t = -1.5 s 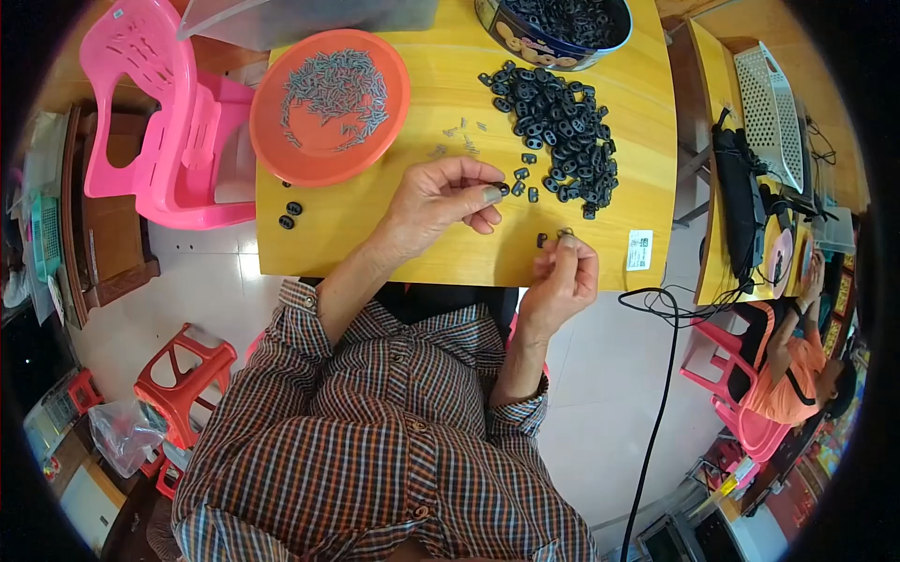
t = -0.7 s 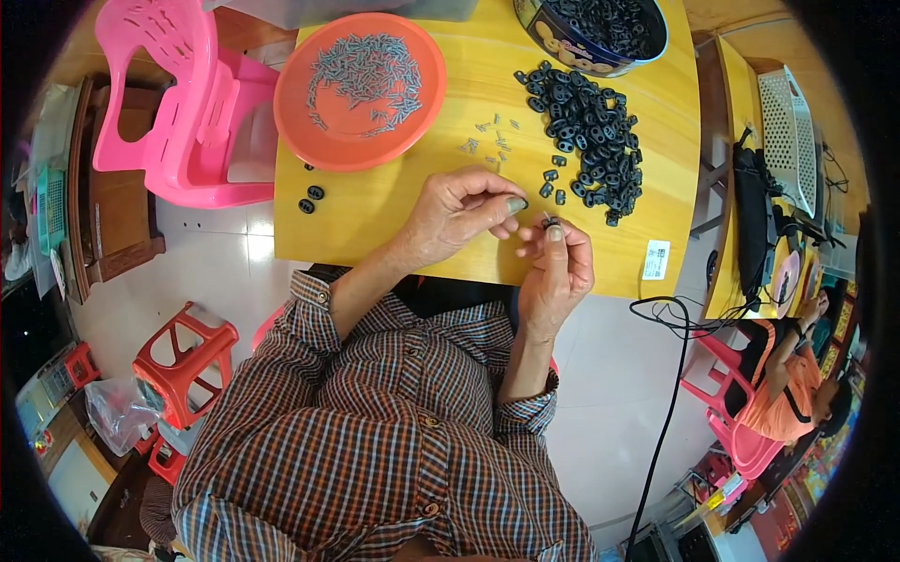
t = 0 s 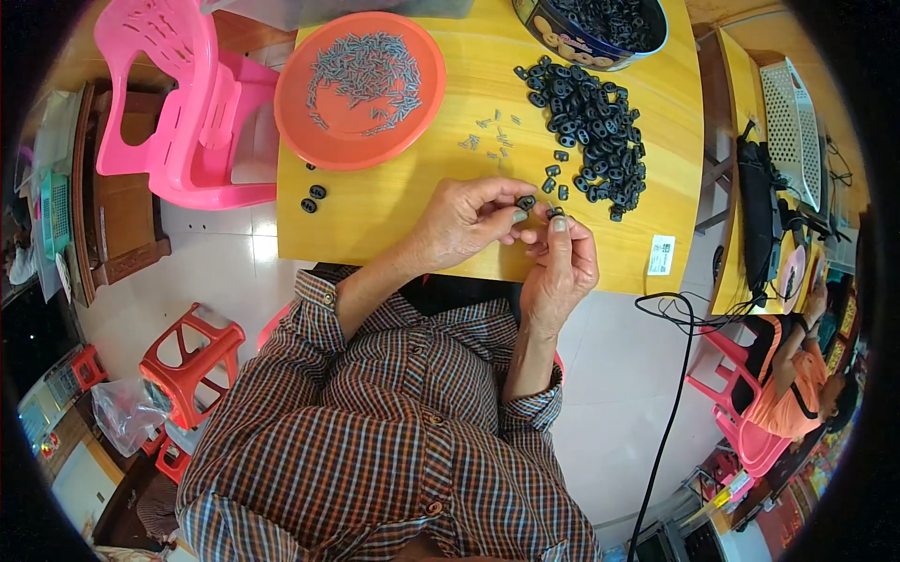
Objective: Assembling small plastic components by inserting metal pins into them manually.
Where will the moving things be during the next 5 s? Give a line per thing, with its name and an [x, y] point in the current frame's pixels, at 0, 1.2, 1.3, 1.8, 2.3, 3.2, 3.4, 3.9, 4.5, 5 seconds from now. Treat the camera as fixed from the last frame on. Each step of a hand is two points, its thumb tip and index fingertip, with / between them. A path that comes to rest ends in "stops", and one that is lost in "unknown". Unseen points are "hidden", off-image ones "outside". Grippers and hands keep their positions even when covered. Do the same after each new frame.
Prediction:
black oval plastic shell: [526, 204] [516, 197] [519, 199] [517, 199] [518, 201] [517, 208] [518, 208] [514, 215] [513, 220] [510, 229]
small black plastic insert: [555, 212] [535, 214] [535, 214] [533, 213] [529, 213] [526, 213] [526, 213] [522, 220] [519, 226] [516, 234]
left hand: [516, 213]/[530, 194] [508, 204]/[522, 186] [508, 206]/[523, 188] [506, 207]/[523, 188] [506, 212]/[524, 191] [506, 214]/[524, 197] [507, 215]/[525, 198] [504, 219]/[522, 205] [501, 226]/[522, 213] [497, 232]/[517, 220]
right hand: [562, 222]/[556, 218] [544, 221]/[539, 231] [544, 221]/[538, 231] [542, 220]/[535, 229] [538, 219]/[532, 227] [534, 218]/[529, 225] [534, 216]/[528, 225] [529, 226]/[527, 233] [524, 233]/[524, 235] [519, 235]/[520, 239]

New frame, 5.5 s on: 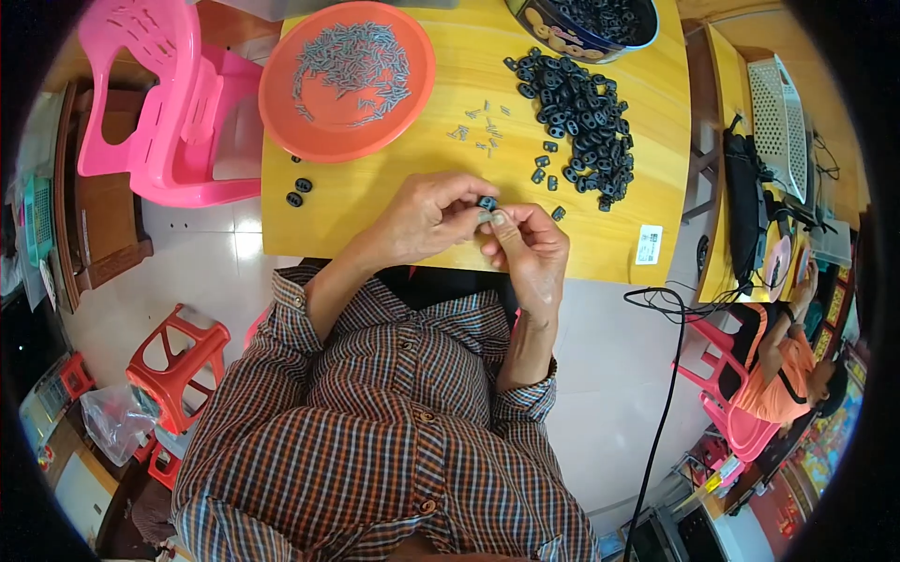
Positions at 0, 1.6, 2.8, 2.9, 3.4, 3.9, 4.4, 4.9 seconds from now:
black oval plastic shell: [487, 204] [453, 178] hidden hidden hidden hidden hidden hidden
small black plastic insert: [558, 214] [509, 215] [502, 211] [502, 211] [510, 204] [507, 200] [512, 197] [518, 198]
left hand: [479, 214]/[490, 192] [500, 219]/[513, 201] [493, 204]/[497, 208] [493, 203]/[496, 208] [475, 176]/[474, 173] [491, 165]/[483, 155] [487, 166]/[483, 156] [493, 184]/[497, 175]
right hand: [499, 215]/[496, 218] [521, 216]/[518, 217] [512, 215]/[512, 211] [511, 215]/[510, 212] [520, 209]/[513, 214] [517, 206]/[512, 211] [521, 204]/[514, 209] [527, 204]/[520, 207]

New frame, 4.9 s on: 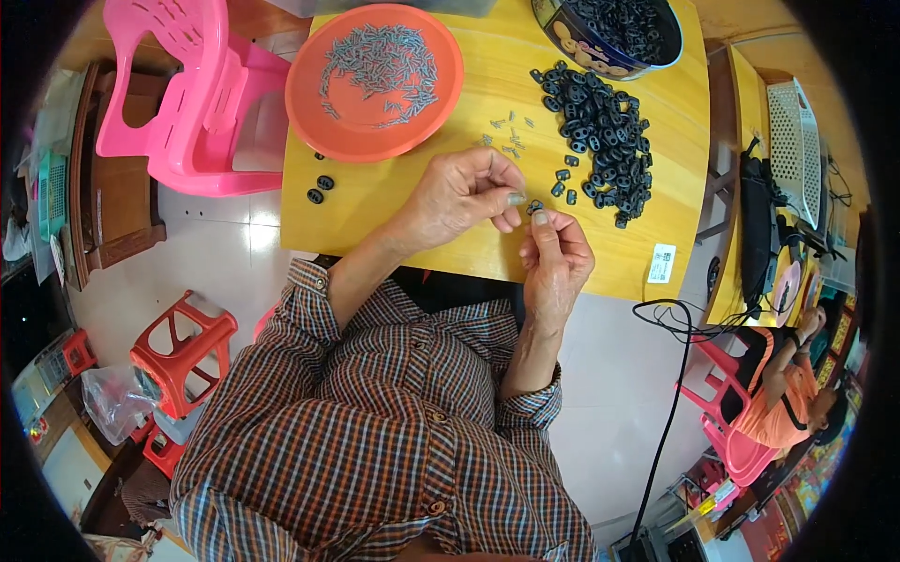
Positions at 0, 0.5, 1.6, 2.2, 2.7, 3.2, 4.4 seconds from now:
small black plastic insert: [536, 208] [534, 207] [530, 208] [532, 211] [535, 208] [535, 209] [556, 219]
left hand: [513, 193]/[517, 184] [514, 196]/[520, 184] [511, 199]/[517, 190] [516, 202]/[524, 190] [518, 198]/[523, 196] [522, 198]/[521, 204] [537, 186]/[539, 179]
right hand: [544, 215]/[537, 217] [542, 216]/[536, 216] [537, 216]/[530, 218] [538, 216]/[531, 216] [541, 216]/[534, 220] [541, 216]/[535, 220] [561, 224]/[554, 232]

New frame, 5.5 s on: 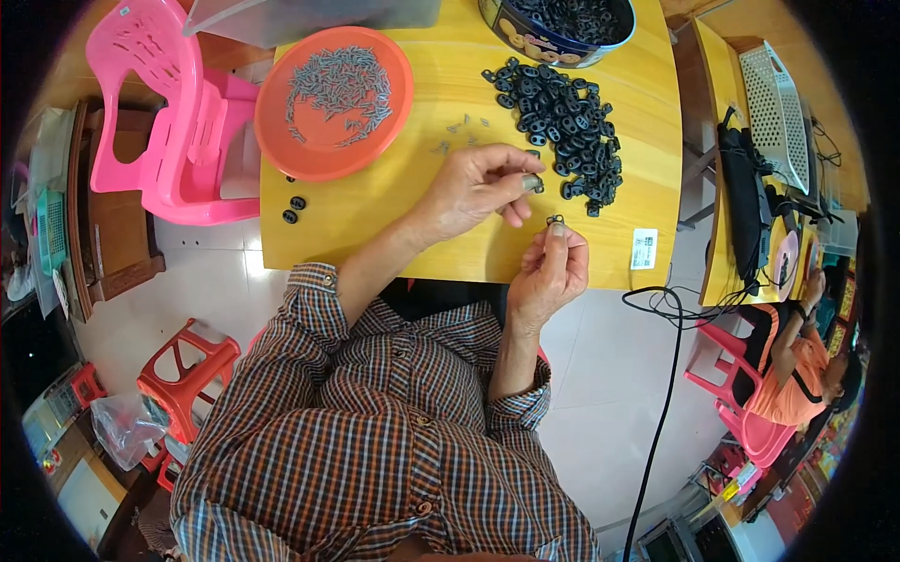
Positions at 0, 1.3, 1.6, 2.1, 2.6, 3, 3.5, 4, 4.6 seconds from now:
small black plastic insert: [555, 221] [541, 215] [541, 214] [545, 214] [529, 215] [529, 214] [523, 216] [519, 216] [513, 219]
black oval plastic shell: [536, 184] [518, 212] [516, 203] [514, 200] [516, 197] [518, 201] [517, 209] [515, 211] [508, 214]
left hand: [525, 181]/[538, 174] [504, 215]/[517, 202] [509, 208]/[522, 190] [508, 207]/[523, 186] [506, 204]/[526, 183] [508, 207]/[528, 184] [503, 211]/[522, 195] [499, 213]/[521, 201] [493, 215]/[516, 204]
right hand: [564, 229]/[558, 237] [546, 225]/[545, 221] [544, 224]/[543, 219] [552, 222]/[547, 223] [540, 220]/[533, 229] [538, 220]/[532, 226] [531, 220]/[525, 227] [527, 222]/[522, 229] [520, 225]/[517, 231]

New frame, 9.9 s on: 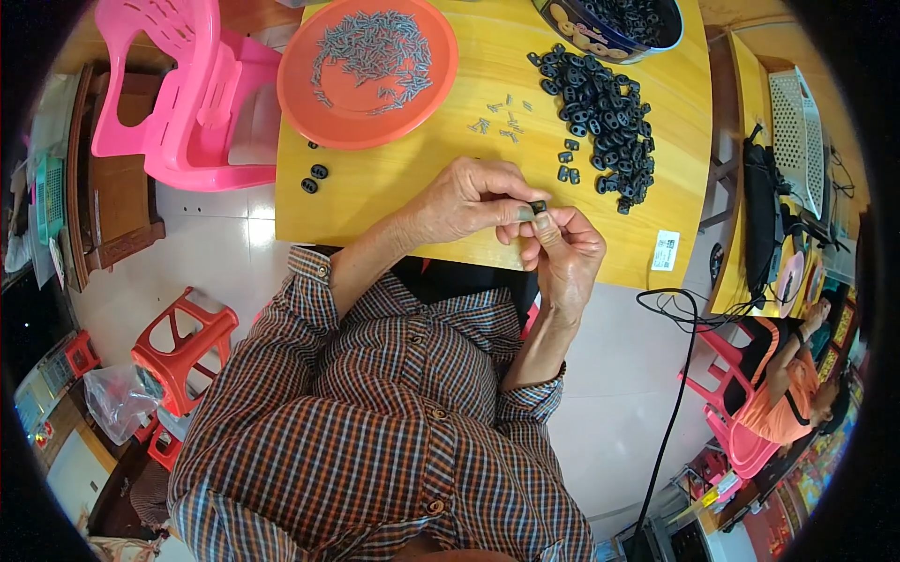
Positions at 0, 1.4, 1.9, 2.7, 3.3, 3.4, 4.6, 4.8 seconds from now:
black oval plastic shell: [537, 208] [473, 190] [465, 200] [465, 200] hidden hidden hidden hidden
small black plastic insert: [574, 176] [574, 176] [574, 176] [574, 176] [551, 195] [544, 196] [496, 187] [497, 193]
left hand: [525, 213]/[546, 201] [461, 189]/[472, 165] [458, 187]/[470, 165] [455, 190]/[462, 165] [475, 202]/[487, 180] [478, 204]/[490, 183] [474, 189]/[489, 189] [481, 201]/[491, 194]
right hand: [544, 214]/[537, 219] [481, 196]/[491, 176] [541, 203]/[544, 192] [587, 192]/[596, 180] [565, 199]/[561, 198] [560, 200]/[555, 199] [514, 193]/[509, 197] [513, 203]/[508, 208]

